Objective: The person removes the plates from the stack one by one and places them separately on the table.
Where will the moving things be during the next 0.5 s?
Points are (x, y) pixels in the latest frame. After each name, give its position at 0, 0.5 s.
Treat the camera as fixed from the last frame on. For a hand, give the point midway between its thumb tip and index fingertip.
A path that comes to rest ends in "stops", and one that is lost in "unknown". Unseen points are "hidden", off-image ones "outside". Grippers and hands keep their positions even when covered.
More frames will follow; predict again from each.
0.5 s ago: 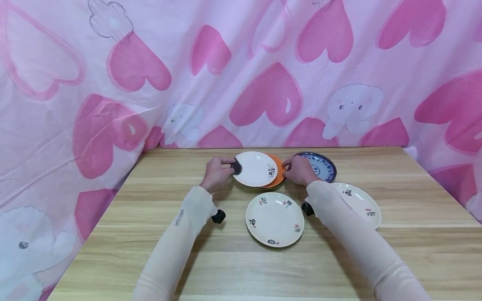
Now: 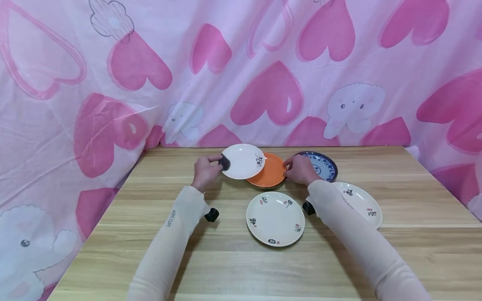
small white plate with black patch and floral print: (242, 161) (224, 163)
left hand: (221, 162) (203, 164)

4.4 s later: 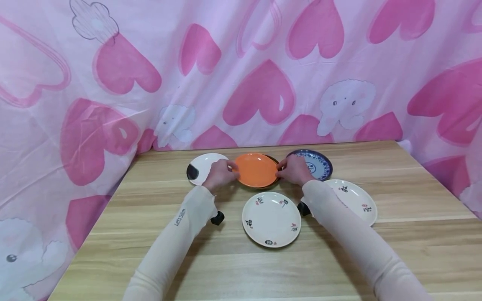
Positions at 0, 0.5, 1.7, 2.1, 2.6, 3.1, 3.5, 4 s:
orange plate: (256, 170) (254, 170) (242, 167) (237, 172) (227, 181) (222, 189) (216, 199) (211, 209)
left hand: (239, 173) (239, 174) (223, 171) (217, 176) (206, 184) (201, 189) (197, 194) (193, 201)

